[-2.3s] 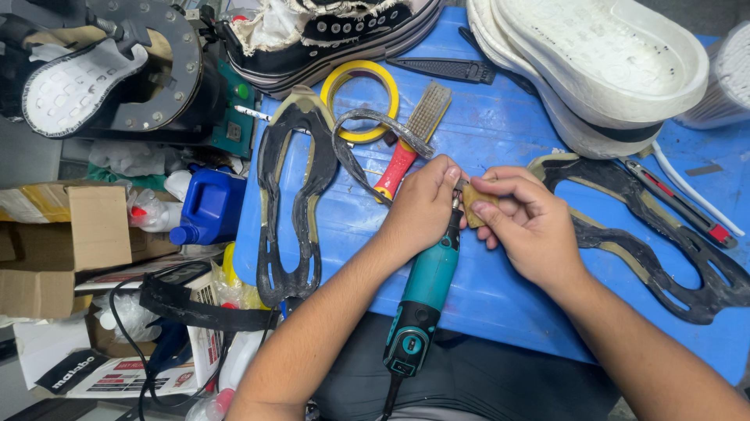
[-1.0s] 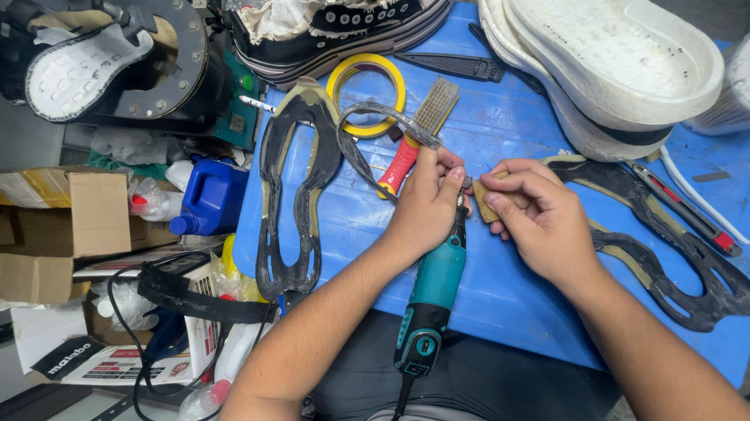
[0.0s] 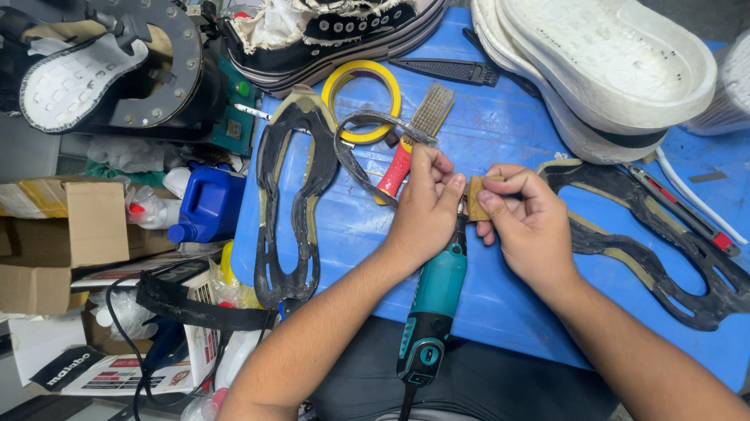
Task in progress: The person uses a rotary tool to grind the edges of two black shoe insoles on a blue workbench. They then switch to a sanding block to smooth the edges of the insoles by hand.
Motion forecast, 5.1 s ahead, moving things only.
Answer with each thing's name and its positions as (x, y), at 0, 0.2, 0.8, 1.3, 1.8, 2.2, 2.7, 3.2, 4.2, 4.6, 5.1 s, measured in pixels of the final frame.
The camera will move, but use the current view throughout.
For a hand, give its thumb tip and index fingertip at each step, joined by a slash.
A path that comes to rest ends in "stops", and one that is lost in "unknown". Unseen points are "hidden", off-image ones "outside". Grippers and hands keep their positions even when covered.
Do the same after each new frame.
teal rotary tool: (438, 292) (438, 294) (439, 293) (437, 294) (433, 295) (433, 291) (434, 287) (442, 279) (459, 286) stops
tan sanding block: (479, 199) (473, 184) (474, 184) (483, 206) (481, 203) (501, 196) (502, 194) (511, 184) stops
left hand: (458, 176)/(445, 163) (454, 176)/(447, 166) (455, 177)/(449, 172) (460, 179)/(451, 173) (457, 179)/(450, 171) (453, 177)/(458, 167) (460, 193)/(472, 168) (481, 183)/(503, 165) (493, 172)/(480, 194) (477, 164)/(479, 179) (496, 181)/(492, 185)
right hand: (483, 194)/(489, 187) (476, 180)/(484, 174) (478, 181)/(484, 176) (484, 208)/(489, 206) (486, 204)/(486, 202) (489, 224)/(507, 182) (490, 223)/(500, 181) (471, 247)/(465, 200) (470, 248)/(459, 214) (480, 246)/(459, 210) (483, 242)/(458, 205)

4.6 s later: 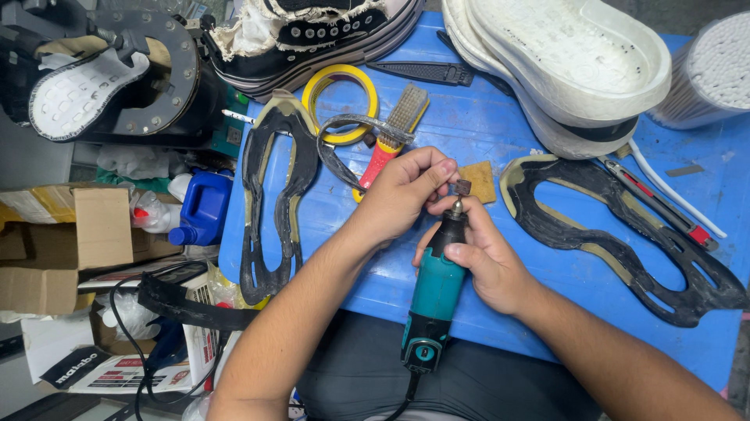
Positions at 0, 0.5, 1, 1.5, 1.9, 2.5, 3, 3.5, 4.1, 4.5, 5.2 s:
teal rotary tool: (438, 284) (438, 286) (438, 286) (439, 286) (434, 285) (425, 289) (424, 289) (440, 294) (445, 296) (436, 291) (421, 286)
red and black utility knife: (660, 203) (660, 203) (660, 203) (660, 203) (660, 203) (660, 203) (660, 203) (660, 203) (650, 182) (630, 184) (508, 195)
left hand: (450, 165)/(454, 180) (466, 182)/(465, 185) (467, 149)/(456, 168) (464, 185)/(463, 174) (461, 146)/(436, 159) (469, 175)/(466, 176) (463, 177)/(459, 175) (460, 200)/(475, 191) (467, 203)/(482, 204) (464, 202)/(483, 198) (446, 194)/(466, 194)
right hand: (450, 246)/(433, 211) (452, 242)/(433, 206) (451, 246)/(429, 211) (451, 244)/(429, 196) (442, 245)/(428, 208) (432, 245)/(433, 199) (427, 251)/(432, 202) (464, 261)/(463, 214) (636, 196)/(647, 175) (633, 190)/(638, 172) (474, 198)/(469, 179)

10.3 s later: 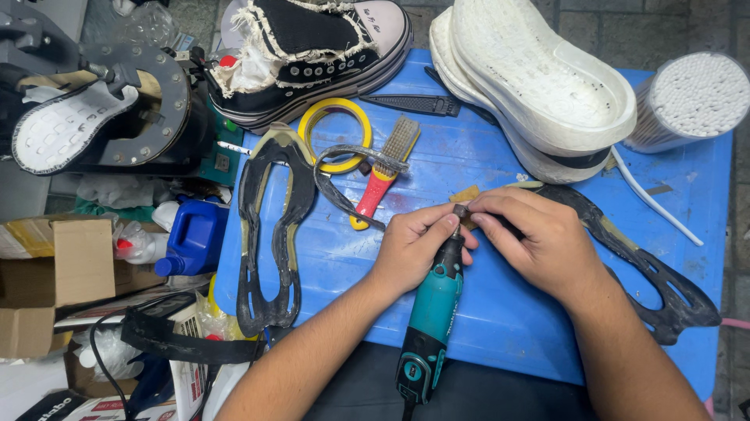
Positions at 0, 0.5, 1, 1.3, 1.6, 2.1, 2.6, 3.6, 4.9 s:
tan sanding block: (466, 195) (466, 195) (466, 195) (466, 195) (466, 195) (466, 195) (466, 195) (476, 201) (481, 204)
red and black utility knife: (509, 226) (507, 228) (509, 232) (507, 231) (506, 229) (510, 225) (509, 228) (571, 238) (571, 238)
right hand: (481, 219)/(478, 206) (480, 224)/(476, 210) (479, 229)/(475, 218) (479, 227)/(475, 215) (478, 223)/(474, 212) (483, 218)/(481, 208) (480, 223)/(477, 212) (466, 218)/(475, 181) (480, 206)/(483, 176)

